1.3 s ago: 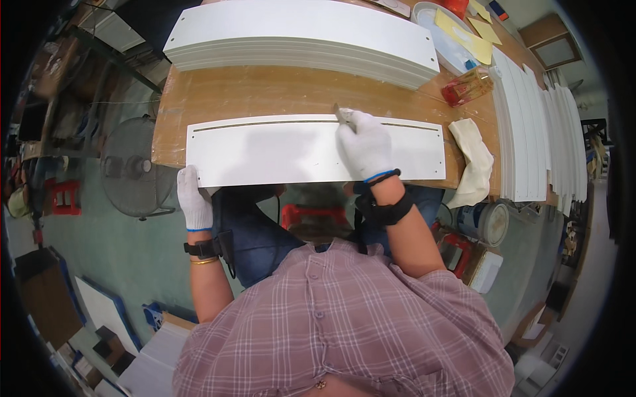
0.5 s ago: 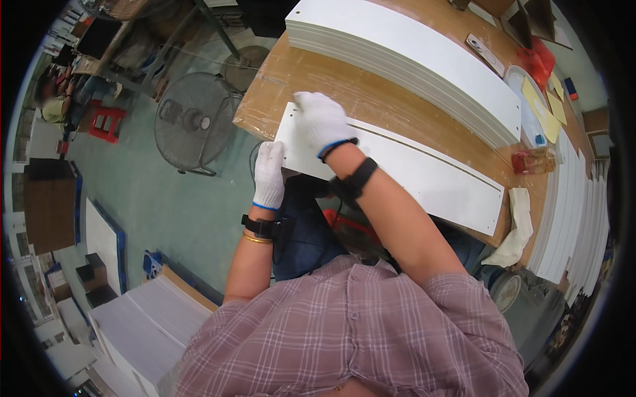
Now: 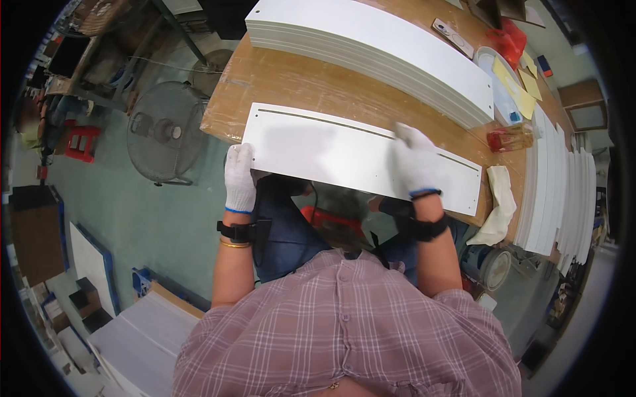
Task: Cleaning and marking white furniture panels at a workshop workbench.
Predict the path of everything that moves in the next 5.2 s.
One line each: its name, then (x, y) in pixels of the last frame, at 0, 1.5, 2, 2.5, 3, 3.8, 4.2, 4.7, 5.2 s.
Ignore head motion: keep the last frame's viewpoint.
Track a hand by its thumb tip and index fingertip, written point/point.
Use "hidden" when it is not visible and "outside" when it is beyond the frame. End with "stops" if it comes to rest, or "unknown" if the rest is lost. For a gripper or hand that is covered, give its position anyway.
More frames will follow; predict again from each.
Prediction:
thin metal scraper blade: (396, 130) (265, 100) (247, 121) (249, 139) (242, 154) (245, 148) (257, 162) (459, 190) (345, 172)
left hand: (245, 147)/(250, 148) (251, 145)/(257, 150) (266, 159)/(266, 148) (266, 158)/(268, 149) (277, 161)/(271, 148) (277, 163)/(272, 143) (210, 144)/(266, 143) (251, 133)/(262, 143) (248, 132)/(257, 146)
right hand: (402, 140)/(400, 128) (275, 105)/(274, 98) (269, 125)/(261, 114) (269, 139)/(258, 124) (265, 161)/(255, 141) (267, 140)/(253, 136) (279, 153)/(267, 151) (453, 198)/(452, 186) (344, 184)/(335, 161)

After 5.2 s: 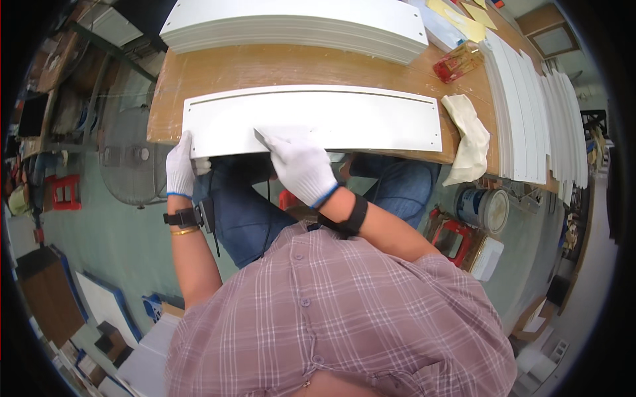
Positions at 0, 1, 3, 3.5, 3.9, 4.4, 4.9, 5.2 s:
thin metal scraper blade: (262, 138) (398, 136) (421, 63) stops
cream wiping cloth: (468, 139) (468, 139) (362, 164) (291, 139) (301, 159) (283, 92) (279, 167) (378, 112)
left hand: (186, 133)/(199, 143) (178, 135)/(189, 147) (173, 138)/(201, 137) (175, 140)/(198, 135) (177, 143)/(201, 136) (185, 143)/(209, 130) (165, 145)/(203, 138) (175, 138)/(193, 138)
right hand: (279, 152)/(263, 133) (410, 149)/(411, 135) (349, 158)/(340, 147) (257, 152)/(254, 136) (320, 169)/(318, 156) (249, 119)/(251, 92) (315, 165)/(302, 153) (348, 121)/(358, 99)

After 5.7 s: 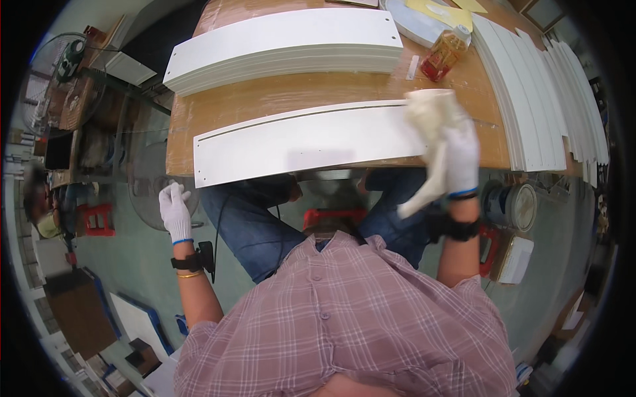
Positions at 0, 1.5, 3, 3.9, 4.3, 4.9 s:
white grooved furniture panel: (316, 138) (316, 138) (316, 138) (325, 144) stops
cream wiping cloth: (431, 139) (467, 144) (434, 161) (437, 159) (437, 159) (422, 142)
plastic bottle with red label: (444, 55) (468, 91) (447, 65) stops
left hand: (174, 184)/(176, 186) (452, 100)/(467, 77) (239, 135)/(221, 114) (212, 171)/(201, 160) (211, 172)/(202, 159) (214, 169)/(205, 156)
right hand: (448, 126)/(447, 108) (489, 123)/(490, 112) (391, 162)/(378, 141) (375, 158)/(370, 140) (374, 162)/(370, 144) (386, 139)/(380, 122)

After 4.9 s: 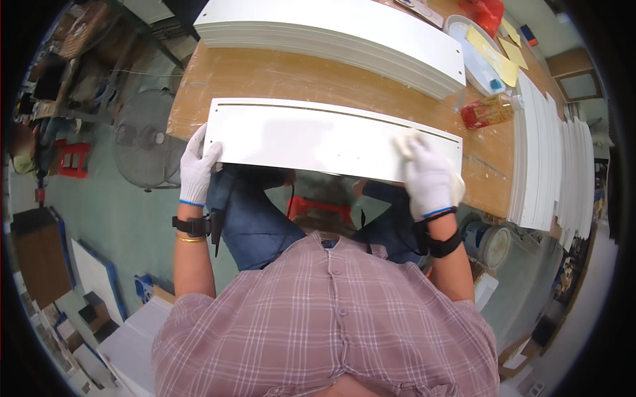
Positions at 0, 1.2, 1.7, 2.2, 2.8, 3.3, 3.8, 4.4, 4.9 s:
white grooved furniture panel: (338, 138) (341, 132) (331, 136) (333, 138) (323, 146) (319, 160) (312, 174) (310, 179) (321, 160)
cream wiping cloth: (437, 169) (309, 151) (489, 220) (474, 205) (495, 166) stops
small blue applicator: (496, 85) (496, 85) (496, 85) (496, 85) (496, 85) (496, 75) (496, 60) (497, 63) (565, 118)
left hand: (220, 143)/(210, 124) (179, 139)/(216, 127) (204, 139)/(204, 127) (203, 136)/(201, 125) (195, 142)/(192, 130) (196, 144)/(194, 133) (189, 149)/(187, 138) (188, 152)/(184, 141) (195, 140)/(194, 130)
right hand: (413, 161)/(411, 142) (261, 170)/(250, 164) (471, 203)/(478, 185) (462, 176)/(466, 162) (507, 104)/(508, 101) (493, 77)/(497, 75) (495, 59)/(498, 59) (492, 64)/(494, 64) (562, 126)/(563, 116)

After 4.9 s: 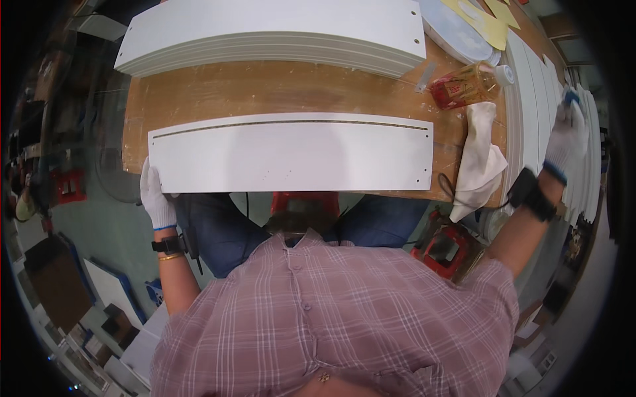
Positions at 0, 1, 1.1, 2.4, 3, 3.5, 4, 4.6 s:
white grooved furniture panel: (290, 153) (275, 159) (275, 160) (277, 160) (273, 159) (274, 153) (300, 156) (304, 151)
small blue applicator: (570, 98) (375, 123) (375, 124) (372, 126) (372, 123) (386, 122) (454, 144) (528, 129)
left hand: (152, 168)/(152, 156) (138, 188)/(143, 179) (138, 189)/(144, 179) (139, 189)/(145, 180) (137, 189)/(142, 180) (151, 183)/(158, 175) (158, 178)/(167, 173) (150, 176)/(157, 167)
right hand: (566, 106)/(567, 93) (390, 131)/(387, 118) (390, 132)/(388, 118) (389, 137)/(386, 120) (391, 133)/(392, 115) (399, 131)/(408, 112) (463, 149)/(467, 137) (527, 132)/(529, 125)

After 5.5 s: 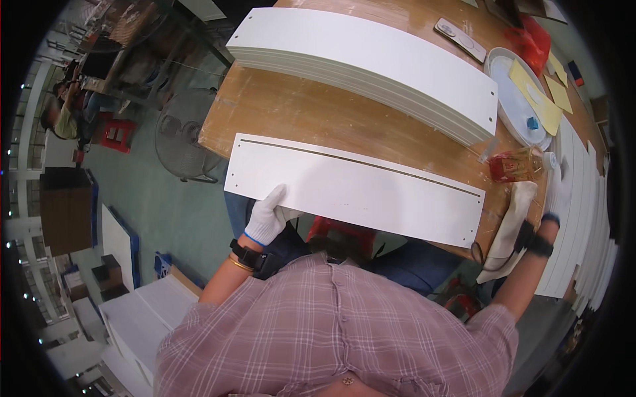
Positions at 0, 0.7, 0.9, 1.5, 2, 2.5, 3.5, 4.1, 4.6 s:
white grooved furniture panel: (360, 189) (346, 217) (329, 217) (280, 206) (284, 200) (313, 194) (574, 261) (584, 252) (585, 244)
left hand: (278, 185)/(288, 177) (211, 183)/(233, 170) (189, 172)/(215, 149) (174, 172)/(208, 136) (164, 166)/(173, 146) (182, 158)/(206, 143) (348, 198)/(351, 211) (355, 183)/(357, 195) (357, 182)/(358, 194)
right hand: (555, 164)/(561, 158) (455, 266)/(461, 246) (431, 269)/(441, 246) (438, 270)/(478, 233) (378, 249)/(412, 220) (387, 278)/(399, 251) (524, 341)/(530, 333) (563, 306)/(564, 301) (567, 290)/(568, 287)

